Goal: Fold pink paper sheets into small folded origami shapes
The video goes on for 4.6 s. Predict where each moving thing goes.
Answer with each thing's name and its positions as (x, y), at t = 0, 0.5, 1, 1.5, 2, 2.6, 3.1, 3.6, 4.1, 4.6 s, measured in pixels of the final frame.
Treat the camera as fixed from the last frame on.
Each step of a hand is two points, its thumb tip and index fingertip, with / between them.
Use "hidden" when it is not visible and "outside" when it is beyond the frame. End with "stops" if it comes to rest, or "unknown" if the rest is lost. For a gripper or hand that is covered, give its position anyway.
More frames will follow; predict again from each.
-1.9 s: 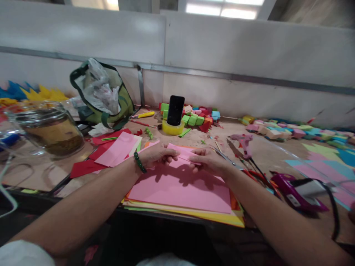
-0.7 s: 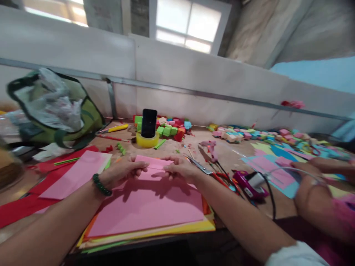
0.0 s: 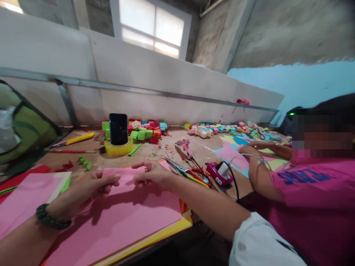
small folded pink paper: (125, 178) (125, 177) (127, 175) (128, 174) (128, 174) (127, 174) (125, 169) (127, 169) (128, 171) (129, 166)
left hand: (121, 178)/(114, 180) (123, 173)/(118, 182) (129, 177)/(124, 187) (125, 173)/(119, 181) (124, 171)/(121, 180) (123, 169)/(121, 178) (122, 171)/(122, 173) (120, 162)/(121, 177) (121, 163)/(120, 177) (125, 170)/(124, 173)
right hand: (133, 177)/(131, 168) (134, 180)/(132, 166) (129, 176)/(136, 178) (132, 169)/(138, 172) (133, 169)/(137, 171) (134, 167)/(138, 170) (133, 165)/(139, 169) (133, 165)/(140, 170) (134, 165)/(141, 170) (136, 164)/(141, 168)

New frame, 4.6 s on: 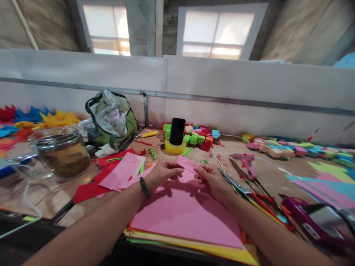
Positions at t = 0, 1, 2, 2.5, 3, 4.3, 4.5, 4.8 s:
small folded pink paper: (188, 168) (186, 173) (185, 175) (185, 174) (185, 172) (188, 179) (187, 177) (186, 174)
left hand: (187, 170)/(184, 173) (185, 164)/(177, 174) (186, 168)/(179, 177) (186, 166)/(177, 177) (184, 161)/(178, 177) (194, 177)/(179, 182) (191, 172)/(178, 179) (187, 172)/(182, 165)
right hand: (194, 167)/(196, 173) (190, 172)/(194, 178) (189, 174)/(193, 180) (189, 174)/(194, 181) (191, 171)/(194, 179) (189, 179)/(194, 185) (190, 176)/(195, 184) (190, 173)/(193, 179)

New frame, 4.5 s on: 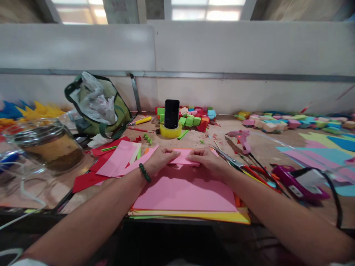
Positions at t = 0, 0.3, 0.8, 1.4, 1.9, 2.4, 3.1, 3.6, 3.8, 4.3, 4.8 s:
small folded pink paper: (184, 157) (183, 155) (182, 152) (182, 155) (182, 150) (183, 150) (188, 153) (186, 154) (184, 151) (181, 155) (184, 153)
yellow and blue folded paper model: hidden hidden hidden (176, 144) (200, 187) (190, 173) (173, 150) (176, 144) (183, 138) (200, 132) (212, 120)
left hand: (187, 152)/(175, 160) (183, 153)/(179, 147) (176, 144)/(174, 135) (136, 176)/(134, 164) (200, 213)/(188, 161) unknown
right hand: (186, 156)/(192, 163) (186, 154)/(190, 159) (190, 149)/(192, 155) (191, 149)/(191, 153) (188, 149)/(191, 151) (189, 150)/(191, 152) stops

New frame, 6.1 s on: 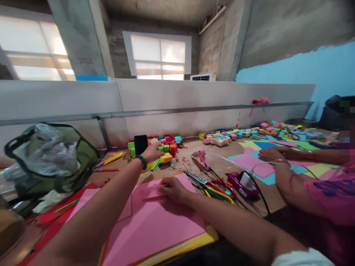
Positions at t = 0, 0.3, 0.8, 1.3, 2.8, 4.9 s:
small folded pink paper: (152, 191) (154, 190) (151, 193) (151, 194) (151, 190) (147, 184)
right hand: (158, 188)/(159, 191) (158, 185)/(160, 189) (155, 189)/(159, 193) (156, 191)/(158, 190) (155, 189)/(157, 191) (165, 157)/(169, 145)

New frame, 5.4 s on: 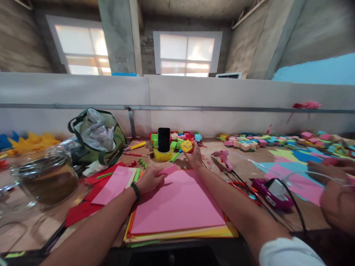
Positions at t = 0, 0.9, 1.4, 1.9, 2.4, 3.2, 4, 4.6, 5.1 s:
small folded pink paper: (169, 171) (169, 171) (169, 171) (167, 167) (167, 166) (171, 179) (171, 180) (175, 184) (176, 185)
left hand: (168, 175)/(164, 181) (168, 175)/(164, 182) (168, 176)/(163, 184) (168, 172)/(164, 177) (169, 172)/(166, 177) (175, 178)/(175, 186) (176, 183)/(176, 186) (173, 192)/(177, 179) (175, 194)/(173, 198)
right hand: (185, 151)/(191, 140) (184, 153)/(191, 146) (184, 155)/(190, 148) (193, 138)/(196, 135) (186, 153)/(185, 160) (176, 175)/(179, 181) (176, 174)/(178, 180) (180, 183)/(185, 189) (180, 185)/(185, 180)

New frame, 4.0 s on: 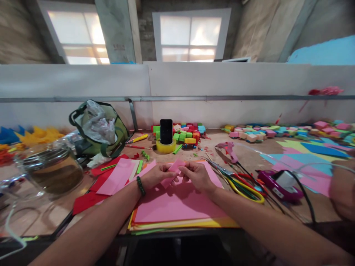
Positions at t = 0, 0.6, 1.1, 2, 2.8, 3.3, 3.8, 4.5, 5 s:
small folded pink paper: (174, 171) (178, 175) (180, 176) (178, 176) (180, 176) (181, 175) (182, 175) (179, 176) (180, 177)
left hand: (179, 175)/(179, 177) (177, 184)/(181, 171) (179, 186)/(177, 189) (178, 184)/(178, 187) (178, 185)/(179, 186) (178, 185)/(179, 186) (179, 184)/(180, 185) (175, 186)/(180, 185) (175, 187)/(181, 185)
right hand: (179, 166)/(181, 172) (183, 175)/(188, 180) (184, 176)/(188, 172) (179, 176)/(182, 176) (180, 174)/(183, 171) (180, 170)/(183, 170) (180, 169)/(182, 169) (182, 179)/(182, 170) (185, 180)/(183, 169)

